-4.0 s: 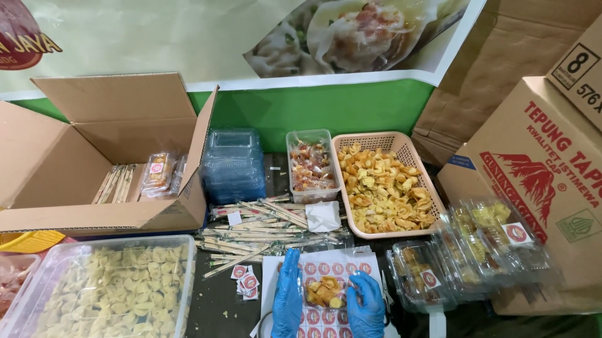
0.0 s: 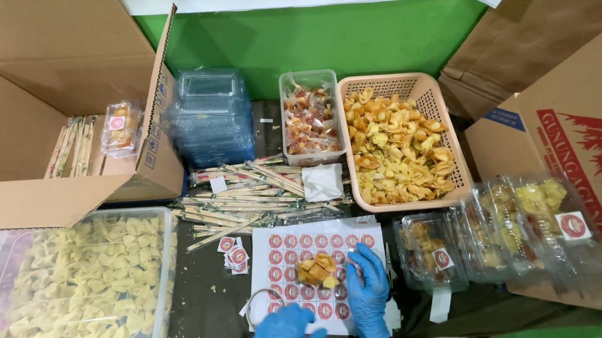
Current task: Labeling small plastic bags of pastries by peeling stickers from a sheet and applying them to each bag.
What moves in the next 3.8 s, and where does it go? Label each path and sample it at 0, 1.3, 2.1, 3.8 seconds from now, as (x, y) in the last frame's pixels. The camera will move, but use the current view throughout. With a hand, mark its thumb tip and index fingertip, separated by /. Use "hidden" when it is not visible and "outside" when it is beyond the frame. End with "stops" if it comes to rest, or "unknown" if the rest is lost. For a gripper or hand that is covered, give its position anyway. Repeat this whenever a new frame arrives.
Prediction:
roll of clear tape: (264, 309) (311, 331) (313, 327) hidden
left hand: (316, 324)/(302, 326) (300, 310)/(297, 294) (311, 321)/(307, 317) (285, 286)/(279, 278)
right hand: (350, 265)/(352, 254) (312, 312)/(310, 292) (315, 320)/(313, 297) (305, 145)/(307, 137)

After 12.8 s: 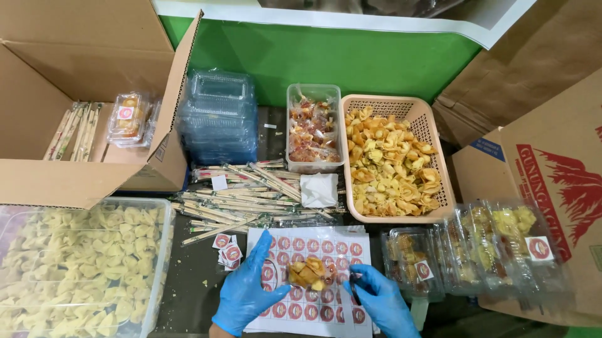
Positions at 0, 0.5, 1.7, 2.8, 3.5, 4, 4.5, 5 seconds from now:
clear clamshell box of fried pastries: (309, 273) (309, 273) (309, 270) (310, 247) (313, 234) stops
roll of clear tape: (270, 277) (255, 293) stops
black-handled scissors: (353, 284) (356, 272) hidden hidden (368, 280) stops
left hand: (289, 289)/(266, 234) (291, 287)/(267, 239) (302, 232)/(298, 207) (322, 272)/(332, 246) (320, 254)/(318, 226) (319, 252)/(317, 226) (318, 253)/(315, 227) (319, 255)/(326, 246)
right hand: (347, 282)/(347, 270) (354, 275)/(359, 274) (333, 258)/(332, 262) (338, 258)/(336, 261) (323, 244)/(322, 252) (324, 241)/(326, 250) (323, 242)/(323, 250) (325, 245)/(329, 252)

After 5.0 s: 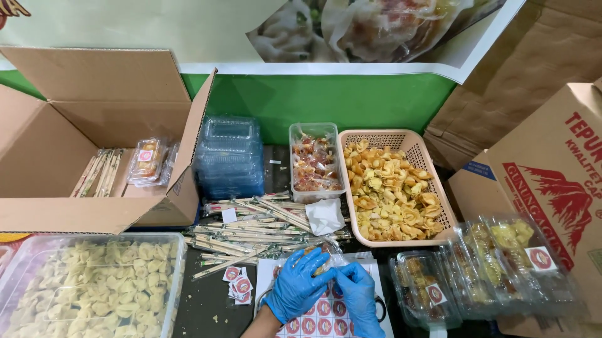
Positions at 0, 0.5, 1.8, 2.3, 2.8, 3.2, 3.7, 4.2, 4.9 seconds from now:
left hand: (328, 278)/(334, 268) (322, 271)/(331, 256) (332, 283)/(326, 275) (327, 280)/(328, 278) (326, 283)/(330, 283) (328, 281)/(327, 286) (330, 282)/(331, 281) stops
right hand: (334, 270)/(338, 276) (331, 271)/(342, 282) (333, 276)/(343, 283) stops

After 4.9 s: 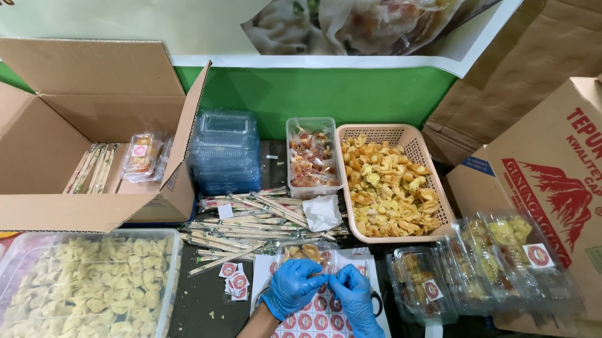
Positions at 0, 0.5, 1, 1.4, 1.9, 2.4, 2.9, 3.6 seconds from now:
clear clamshell box of fried pastries: (307, 254) (307, 255) (316, 269) stops
small sachet of red sauce: (325, 256) (324, 257) (331, 267) stops
left hand: (328, 276)/(325, 276) (324, 280)/(326, 279) (294, 257)/(294, 243) (212, 276)/(186, 264) (243, 281)/(222, 274) (229, 281)/(225, 278) (222, 285)/(215, 270) (226, 283)/(220, 282)
right hand: (329, 276)/(339, 285) (330, 277)/(340, 285) (333, 278)/(344, 285) (340, 283)/(348, 288) stops

